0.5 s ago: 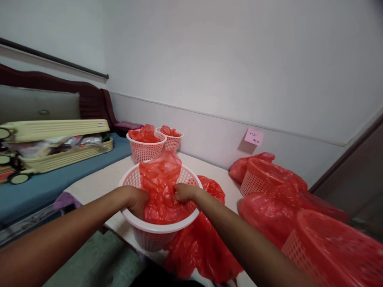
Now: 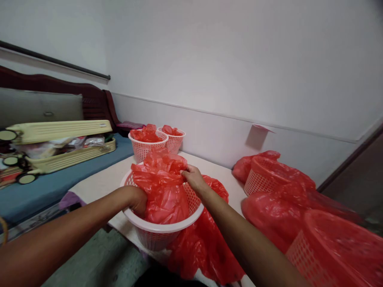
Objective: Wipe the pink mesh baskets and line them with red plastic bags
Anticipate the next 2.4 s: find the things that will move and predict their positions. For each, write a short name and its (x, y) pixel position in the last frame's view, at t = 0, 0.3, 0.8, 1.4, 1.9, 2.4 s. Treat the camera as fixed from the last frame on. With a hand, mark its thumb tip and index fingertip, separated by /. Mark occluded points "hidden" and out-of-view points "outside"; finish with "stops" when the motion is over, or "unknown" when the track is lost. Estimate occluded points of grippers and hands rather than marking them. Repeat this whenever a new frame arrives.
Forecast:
filled red plastic bag: (163, 194) (163, 196) (165, 198) (163, 193) (155, 183) (164, 193)
right hand: (181, 175)/(173, 173) (177, 190)/(174, 191) (195, 185)/(189, 173) (198, 181)/(193, 172) (156, 205)/(149, 194) (194, 185)/(190, 185)

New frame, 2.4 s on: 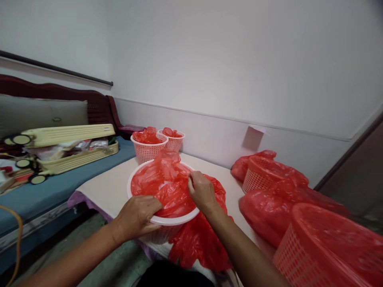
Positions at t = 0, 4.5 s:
pink mesh basket: (164, 209) (158, 186)
pink mesh basket: (326, 251) outside
red plastic liner bag: (340, 237) (320, 259)
left hand: (164, 222)/(158, 214) outside
right hand: (190, 180)/(188, 181) outside

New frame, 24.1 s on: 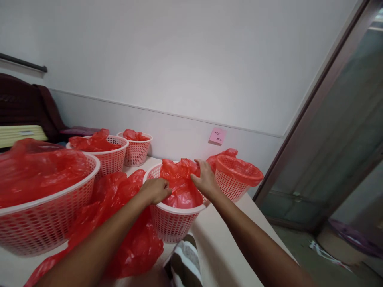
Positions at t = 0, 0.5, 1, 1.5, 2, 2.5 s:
left hand: (170, 189)/(164, 194) (169, 187)/(174, 179) (173, 183)/(170, 165) (166, 178)/(165, 180) (161, 182)/(164, 179) (162, 183)/(164, 183)
right hand: (193, 174)/(193, 160) (179, 185)/(175, 182) (181, 193)/(181, 192) (177, 201)/(181, 203) (192, 200)/(194, 207) (176, 196)/(179, 198)

